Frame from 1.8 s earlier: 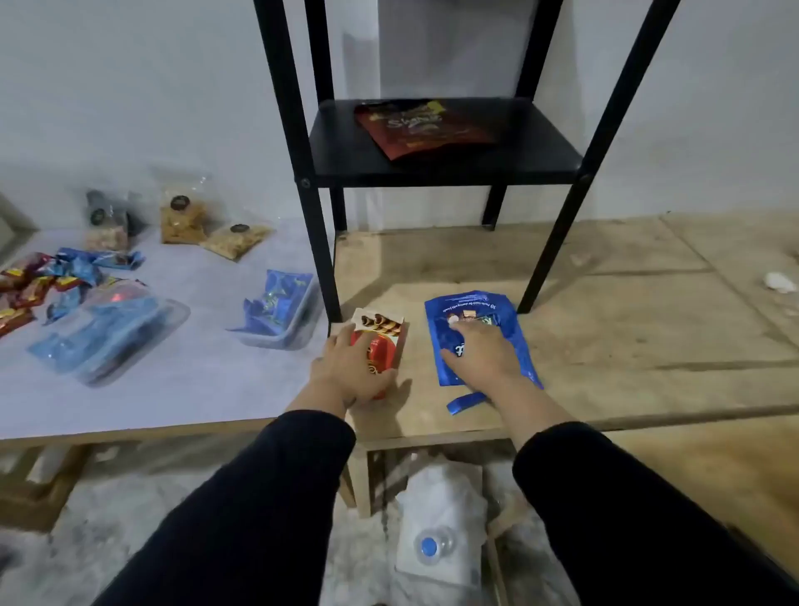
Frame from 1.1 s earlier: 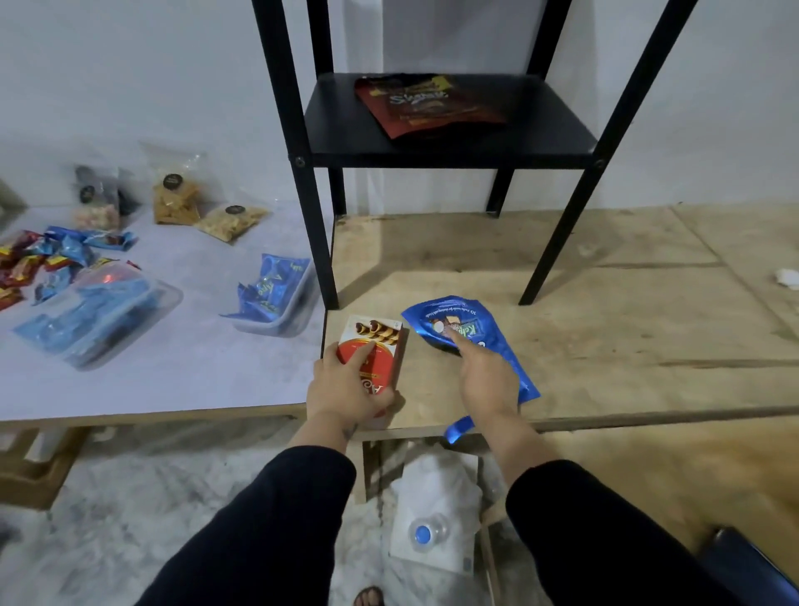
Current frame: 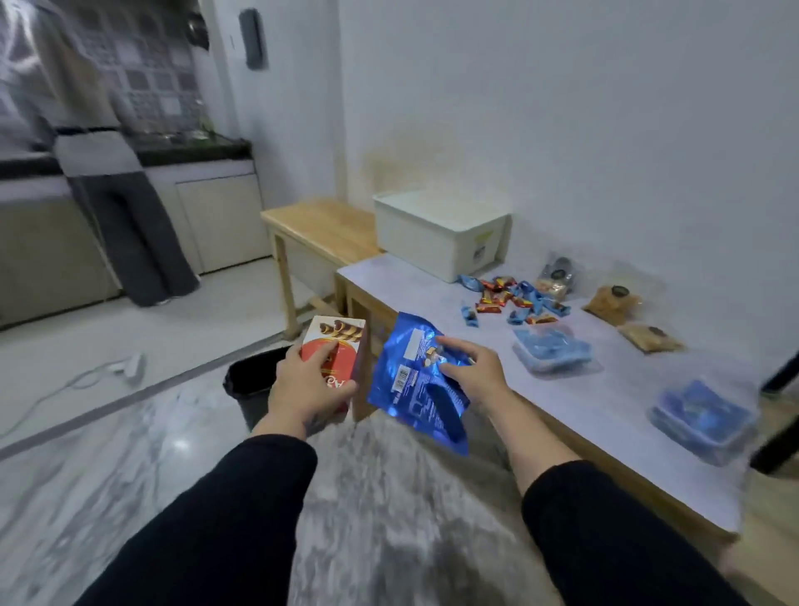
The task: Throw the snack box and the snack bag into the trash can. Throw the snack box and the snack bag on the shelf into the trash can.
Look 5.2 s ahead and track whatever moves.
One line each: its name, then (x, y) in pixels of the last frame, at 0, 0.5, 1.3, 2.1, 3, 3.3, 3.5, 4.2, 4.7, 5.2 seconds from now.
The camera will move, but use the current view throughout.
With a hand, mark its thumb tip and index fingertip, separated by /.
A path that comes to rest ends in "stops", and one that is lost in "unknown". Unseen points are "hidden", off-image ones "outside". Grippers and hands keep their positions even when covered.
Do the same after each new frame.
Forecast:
red and white snack box: (333, 354) (237, 336) (248, 355) (270, 405) (270, 405) hidden hidden hidden hidden hidden
blue snack bag: (419, 379) (306, 346) (292, 358) hidden (291, 399) stops
left hand: (353, 383)/(333, 339) (246, 339)/(229, 312) (248, 321)/(236, 315) (267, 359)/(257, 363) (288, 256)/(291, 252) (351, 256)/(361, 252) (422, 274)/(433, 267) outside outside outside
right hand: (444, 370)/(436, 342) (305, 315)/(296, 300) (283, 313)/(281, 304) (298, 358)/(304, 355) (311, 262)/(320, 256) (378, 271)/(395, 264) (448, 293)/(471, 287) outside outside outside

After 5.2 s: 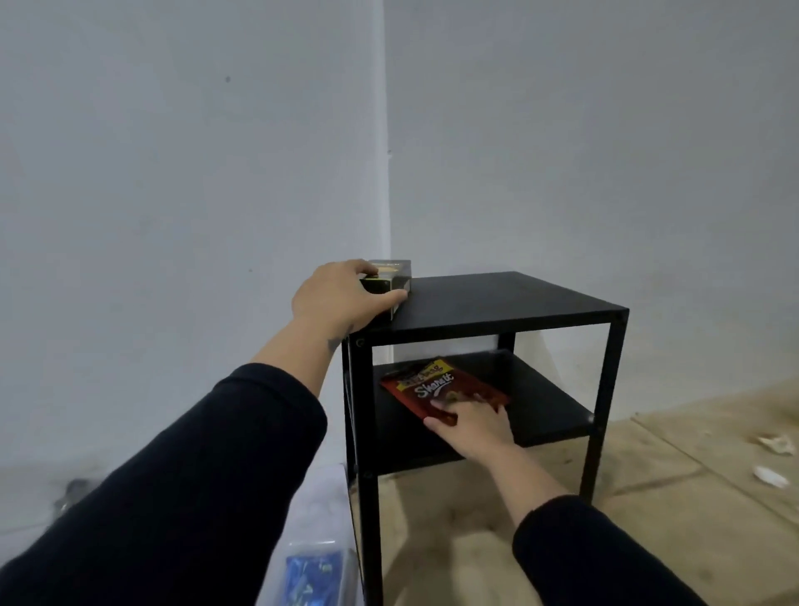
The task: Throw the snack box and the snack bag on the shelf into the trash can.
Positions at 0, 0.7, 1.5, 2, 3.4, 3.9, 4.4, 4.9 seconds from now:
black Nextar snack box: (386, 284) (322, 315) outside hidden hidden hidden hidden hidden
red snack bag: (442, 391) (439, 443) outside hidden hidden hidden hidden hidden
left hand: (408, 286)/(378, 271) (323, 337)/(297, 295) outside unknown
right hand: (426, 416)/(434, 395) (468, 451)/(447, 407) outside outside unknown

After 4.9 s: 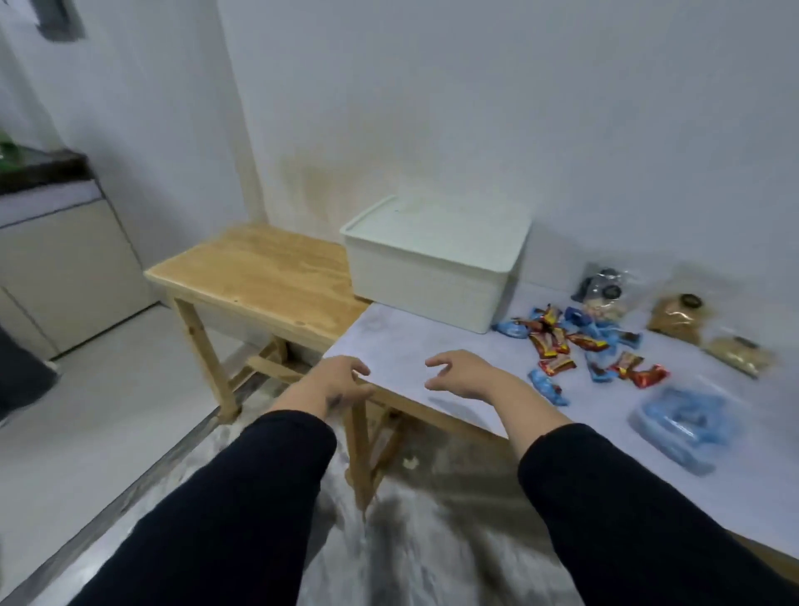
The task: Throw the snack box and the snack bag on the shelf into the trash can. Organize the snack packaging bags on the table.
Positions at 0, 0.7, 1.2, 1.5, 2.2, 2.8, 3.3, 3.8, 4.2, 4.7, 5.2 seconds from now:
clear pouch of pastel candies: (607, 301) (607, 301) (607, 301) (612, 303) (629, 309) (633, 314) (634, 316) (635, 315) (635, 313) (632, 313) (626, 311)
left hand: (378, 387)/(368, 372) (642, 323)/(632, 312) (613, 280)/(597, 271) (613, 276)/(596, 272) (632, 274)/(631, 276) (633, 276)/(638, 277) (629, 276)/(632, 280) (632, 275)/(635, 280) (632, 275)/(636, 278) (629, 275)/(634, 279) (626, 270)/(629, 273)
right hand: (425, 383)/(426, 364) (700, 336)/(693, 321) (666, 291)/(668, 287) (655, 276)/(661, 276) (671, 287)/(667, 292) (669, 291)/(666, 293) (659, 287)/(656, 290) (646, 282)/(648, 283) (644, 280)/(645, 280) (636, 279)/(640, 277) (659, 286)/(649, 281)

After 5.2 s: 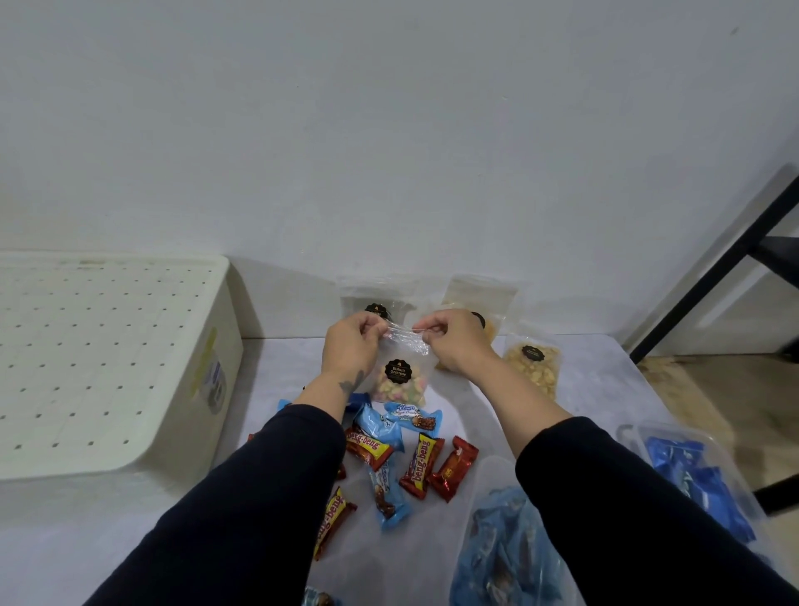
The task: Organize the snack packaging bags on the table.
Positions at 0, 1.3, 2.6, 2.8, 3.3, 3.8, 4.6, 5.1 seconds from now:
clear pouch of pastel candies: (399, 371) (397, 371) (377, 366) (354, 356) (305, 331) (304, 319) (302, 327) (302, 327)
clear pouch of dark cookies: (376, 310) (376, 310) (376, 310) (376, 310) (376, 310) (378, 329) (408, 369) (406, 365)
left hand: (382, 321)/(387, 325) (383, 320)/(392, 325) (368, 363)/(356, 348) (334, 346)/(341, 348) (282, 322)/(289, 324) (325, 289)/(303, 284) (392, 309)/(394, 311) (388, 307)/(392, 309)
right hand: (427, 334)/(415, 327) (401, 331)/(401, 333) (387, 323)/(385, 338) (366, 305)/(363, 313) (396, 280)/(384, 272) (401, 293)/(388, 291) (458, 331)/(455, 335) (441, 326)/(437, 326)

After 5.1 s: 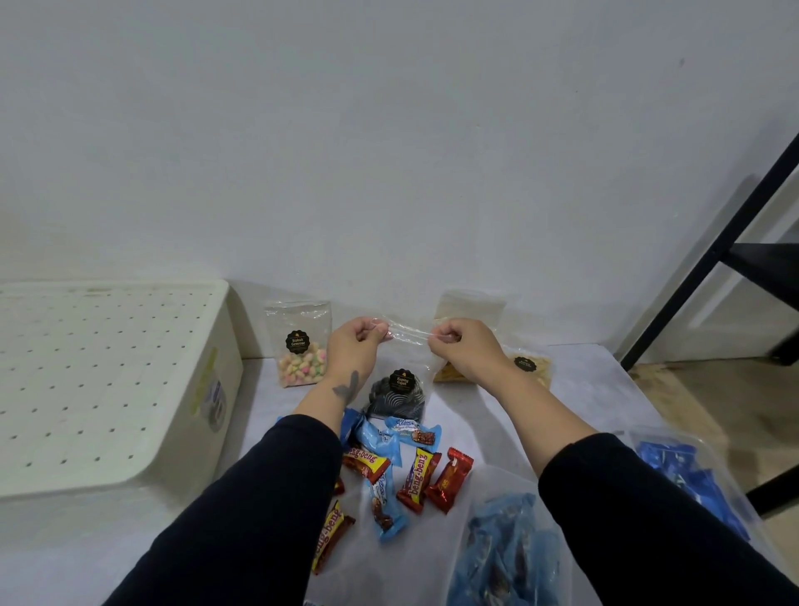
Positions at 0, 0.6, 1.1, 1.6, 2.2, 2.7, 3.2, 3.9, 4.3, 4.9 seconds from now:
clear pouch of dark cookies: (399, 377) (400, 379) (402, 380) (400, 380) (400, 383) (390, 375) (394, 369) (376, 361) (366, 346) (368, 343)
left hand: (381, 322)/(384, 324) (386, 324)/(390, 326) (387, 326)/(393, 327) (385, 327)/(390, 328) (388, 328)/(392, 330) (381, 320)/(385, 322) (388, 306)/(376, 314) (381, 356)/(343, 334) (356, 355)/(325, 334) (455, 336)/(433, 333)
right hand: (432, 339)/(428, 339) (420, 340)/(418, 338) (415, 337)/(413, 337) (401, 333)/(406, 337) (391, 329)/(399, 336) (427, 345)/(413, 336) (419, 334)/(419, 352) (392, 310)/(390, 319) (392, 293)/(395, 287) (488, 313)/(512, 304)

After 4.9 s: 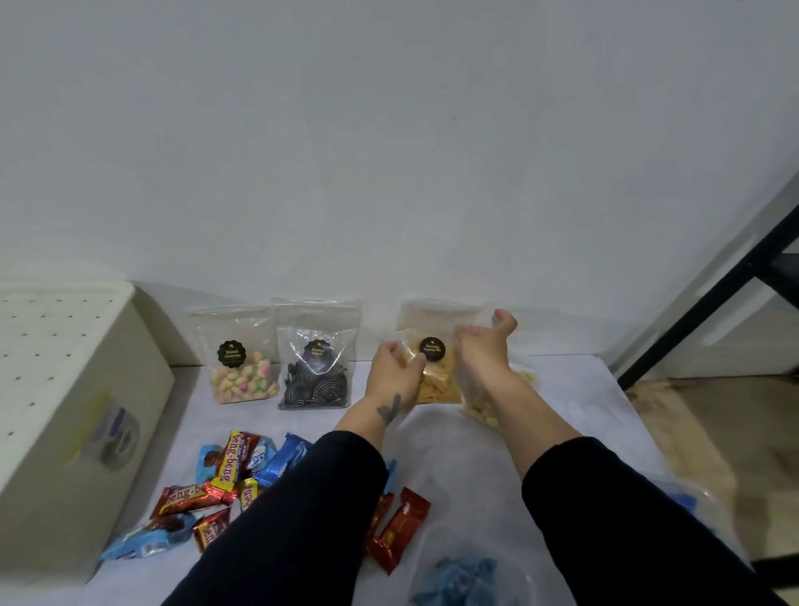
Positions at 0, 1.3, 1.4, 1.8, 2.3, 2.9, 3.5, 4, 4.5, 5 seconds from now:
clear pouch of orange chips: (433, 354) (463, 441) (462, 440) (468, 440) (465, 441) (468, 442) (455, 440) (451, 431) (454, 429) (464, 439)
left hand: (421, 352)/(398, 343) (427, 363)/(431, 365) (428, 361)/(434, 364) (430, 362)/(438, 369) (434, 361)/(438, 362) (434, 363)/(438, 366) (425, 358)/(434, 364) (426, 352)/(432, 352) (428, 349)/(436, 351) (437, 357)/(448, 361)
right hand: (463, 325)/(493, 313) (508, 384)/(507, 393) (507, 381)/(506, 392) (495, 375)/(491, 377) (473, 377)/(473, 381) (461, 370)/(459, 376) (469, 369)/(446, 370) (501, 372)/(478, 362) (513, 379)/(494, 373) (462, 369)/(463, 370)

